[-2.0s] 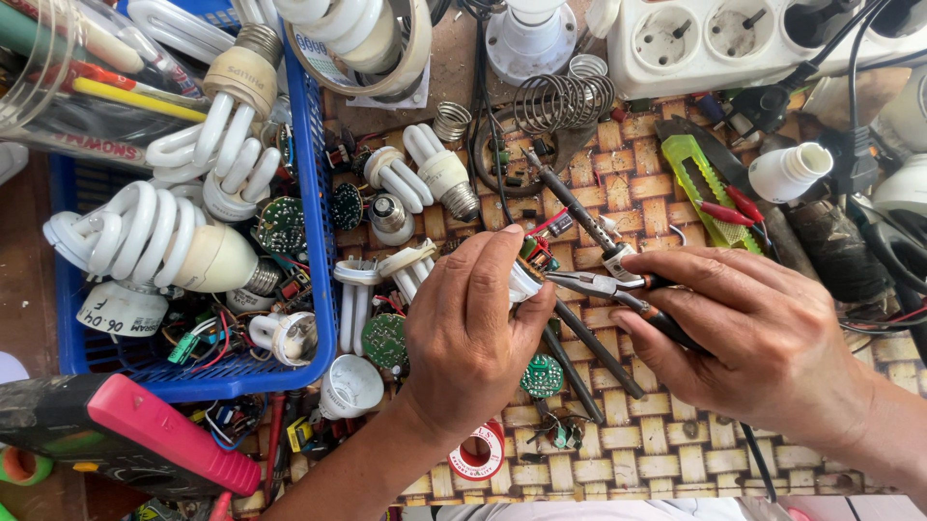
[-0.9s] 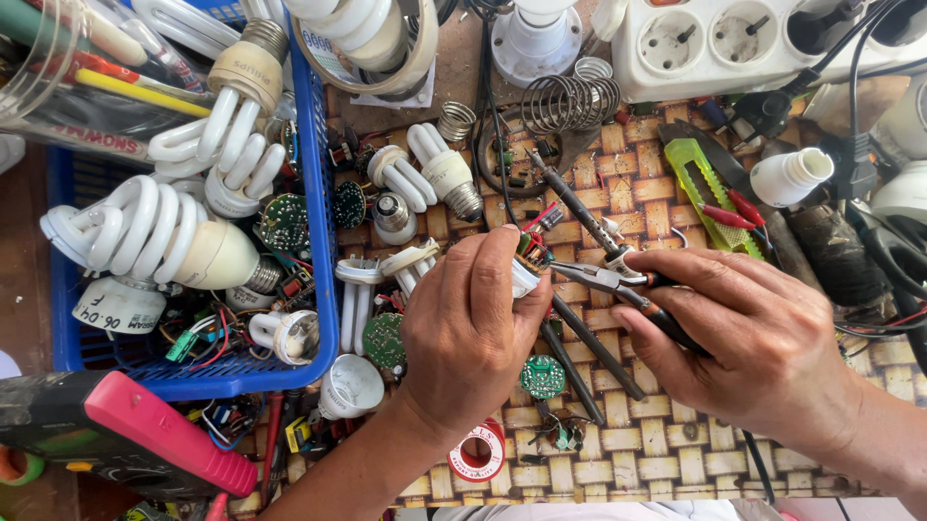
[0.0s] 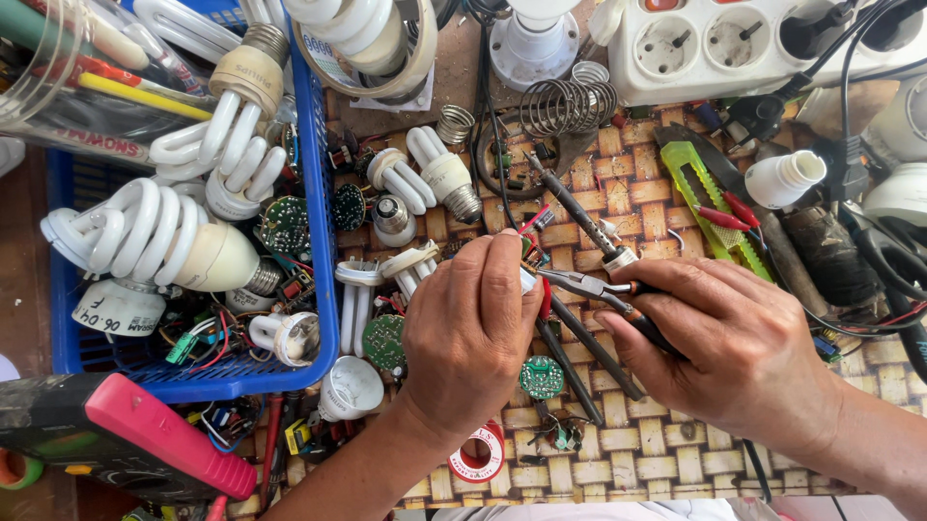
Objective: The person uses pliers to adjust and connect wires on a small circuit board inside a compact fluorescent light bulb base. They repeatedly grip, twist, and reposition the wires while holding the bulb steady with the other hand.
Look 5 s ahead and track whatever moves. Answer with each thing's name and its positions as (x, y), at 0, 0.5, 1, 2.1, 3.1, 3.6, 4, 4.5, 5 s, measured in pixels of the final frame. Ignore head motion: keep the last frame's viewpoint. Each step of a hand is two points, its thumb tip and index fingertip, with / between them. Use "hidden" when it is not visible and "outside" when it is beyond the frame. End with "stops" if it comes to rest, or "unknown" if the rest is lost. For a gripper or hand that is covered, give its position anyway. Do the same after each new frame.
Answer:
needle-nose pliers with dark handles: (608, 292) (611, 292) (622, 288) (809, 207) (653, 275) (659, 281) (660, 289) (689, 259) (651, 282)
spiral CFL bulb with exposed circuit board: (523, 278) (525, 280) (522, 277) (539, 298) (539, 311) (542, 315) (545, 314) (550, 310) (543, 295)
left hand: (541, 278)/(511, 232) (551, 274)/(513, 232) (555, 280)/(531, 229) (590, 307)/(584, 278) (578, 318)/(582, 296) (577, 320)/(580, 308) (580, 323)/(583, 304) (591, 324)/(599, 294) (581, 287)/(563, 259)
right hand: (607, 319)/(631, 317) (613, 315)/(634, 315) (621, 310)/(651, 302) (778, 228)/(742, 231) (657, 297)/(664, 282) (663, 301)/(676, 285) (663, 309)/(688, 296) (689, 280)/(706, 284) (655, 300)/(668, 288)

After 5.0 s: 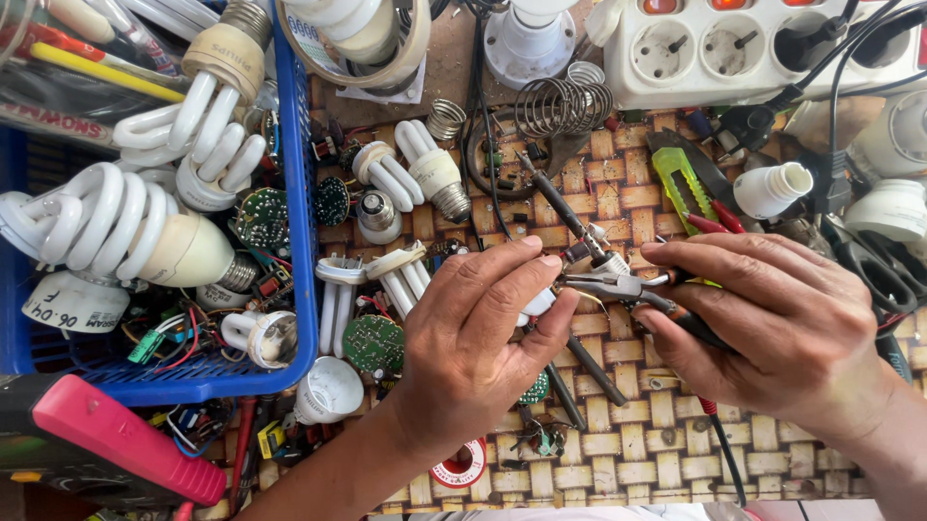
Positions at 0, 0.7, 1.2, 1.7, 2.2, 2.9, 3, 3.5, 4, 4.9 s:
needle-nose pliers with dark handles: (642, 289) (627, 290) (650, 285) (619, 288) (620, 286) (641, 298) (647, 298) (659, 335) (664, 300) (643, 291)
spiral CFL bulb with exposed circuit board: (533, 300) (533, 301) (531, 309) (523, 296) (523, 296) (503, 298) (500, 307) (511, 334) (525, 341) (522, 314)
left hand: (572, 292)/(555, 264) (573, 291)/(554, 264) (572, 297)/(554, 281) (556, 280)/(543, 263) (558, 278)/(540, 261) (553, 299)/(529, 256) (554, 303)/(529, 267) (554, 328)/(549, 309) (567, 332)/(558, 327) (556, 303)/(561, 300)
right hand: (645, 308)/(658, 295) (630, 313)/(646, 298) (655, 304)/(673, 318) (624, 312)/(645, 310) (620, 309)/(641, 307) (646, 316)/(665, 316) (649, 317)/(675, 316) (659, 360)/(689, 342) (664, 322)/(673, 309) (647, 309)/(657, 292)

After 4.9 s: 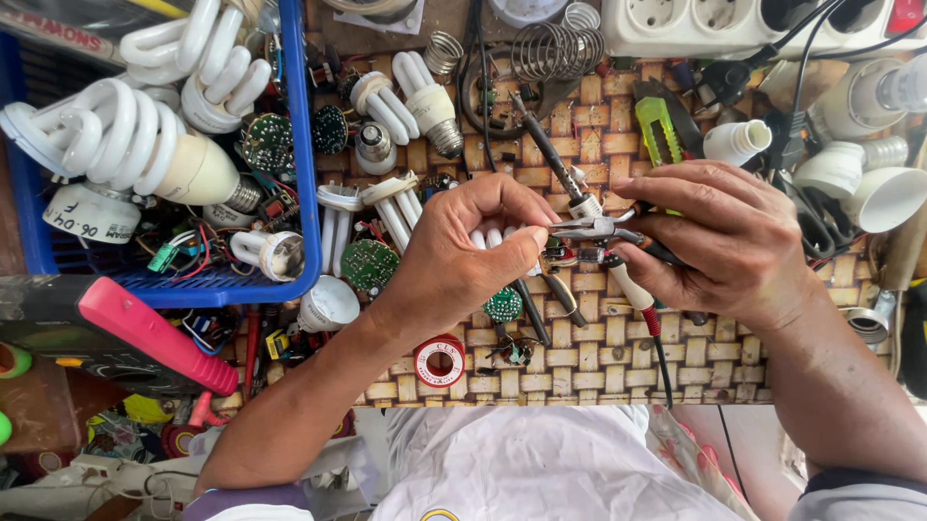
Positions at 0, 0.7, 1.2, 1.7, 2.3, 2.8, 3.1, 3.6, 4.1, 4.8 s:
needle-nose pliers with dark handles: (616, 229) (608, 233) (639, 214) (606, 254) (607, 260) (637, 216) (613, 210) (653, 168) (649, 204) (630, 198)
spiral CFL bulb with exposed circuit board: (510, 243) (515, 248) (523, 268) (518, 293) (512, 293) (514, 276) (510, 257) (505, 247) (515, 252) (513, 257)
left hand: (540, 235)/(544, 233) (543, 244)/(542, 239) (544, 257)/(539, 258) (538, 268)/(535, 268) (540, 269)/(541, 270) (540, 249)/(545, 252) (530, 235)/(531, 238) (522, 223)/(522, 230) (531, 237)/(532, 241) (531, 247)/(538, 248)
right hand: (617, 244)/(628, 230) (612, 250)/(622, 233) (633, 222)/(618, 247) (613, 267)/(605, 254) (609, 275)/(623, 264) (631, 227)/(622, 243) (615, 228)/(625, 236) (634, 192)/(653, 187) (638, 266)/(674, 223) (603, 253)/(656, 234)

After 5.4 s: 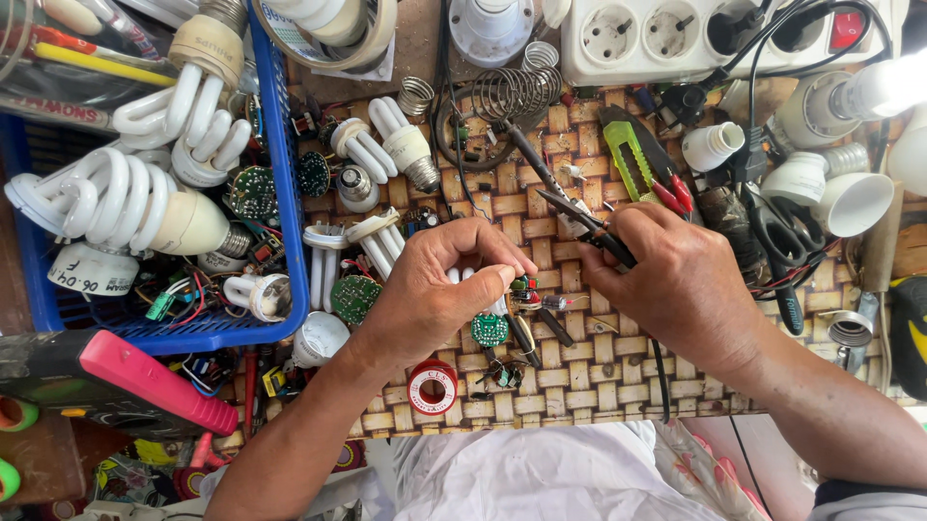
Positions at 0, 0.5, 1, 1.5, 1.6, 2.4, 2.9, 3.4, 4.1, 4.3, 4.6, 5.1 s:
needle-nose pliers with dark handles: (594, 226) (594, 241) (576, 272) (576, 269) (576, 269) (609, 232) (565, 266) (569, 272) (593, 231) (582, 252) (567, 263) (566, 262)
spiral CFL bulb with exposed circuit board: (490, 288) (489, 300) (483, 306) (485, 297) (486, 297) (481, 302) (478, 300) (480, 295) (477, 300) (470, 288) stops
left hand: (506, 273)/(512, 279) (507, 285)/(514, 281) (500, 281)/(503, 284) (506, 280)/(506, 280) (508, 280)/(505, 278) (498, 275)/(502, 281) (494, 280)/(494, 280) (498, 282)/(501, 278) (499, 281)/(505, 288) (489, 273)/(493, 278) (494, 275)/(494, 263) (495, 276)/(492, 261)
right hand: (589, 248)/(628, 253) (592, 269)/(627, 272) (577, 292)/(586, 277) (579, 285)/(596, 275) (578, 283)/(600, 276) (600, 245)/(588, 281) (566, 285)/(570, 273) (568, 289)/(580, 272) (596, 259)/(584, 289) (581, 268)/(587, 265) (570, 280)/(574, 268) (567, 280)/(578, 269)

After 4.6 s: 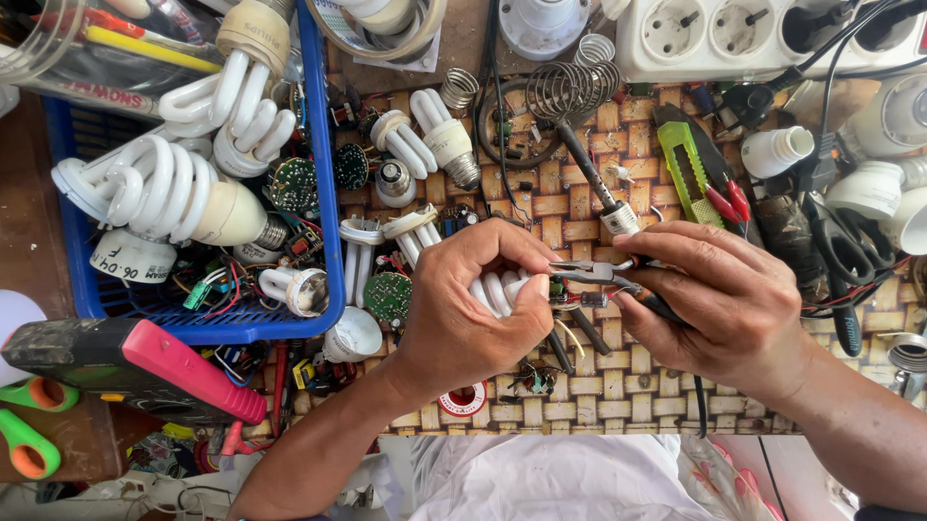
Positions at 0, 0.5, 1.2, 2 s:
right hand: (619, 293)/(622, 280) (615, 293)/(626, 281) (617, 301)/(624, 293) (609, 297)/(621, 309)

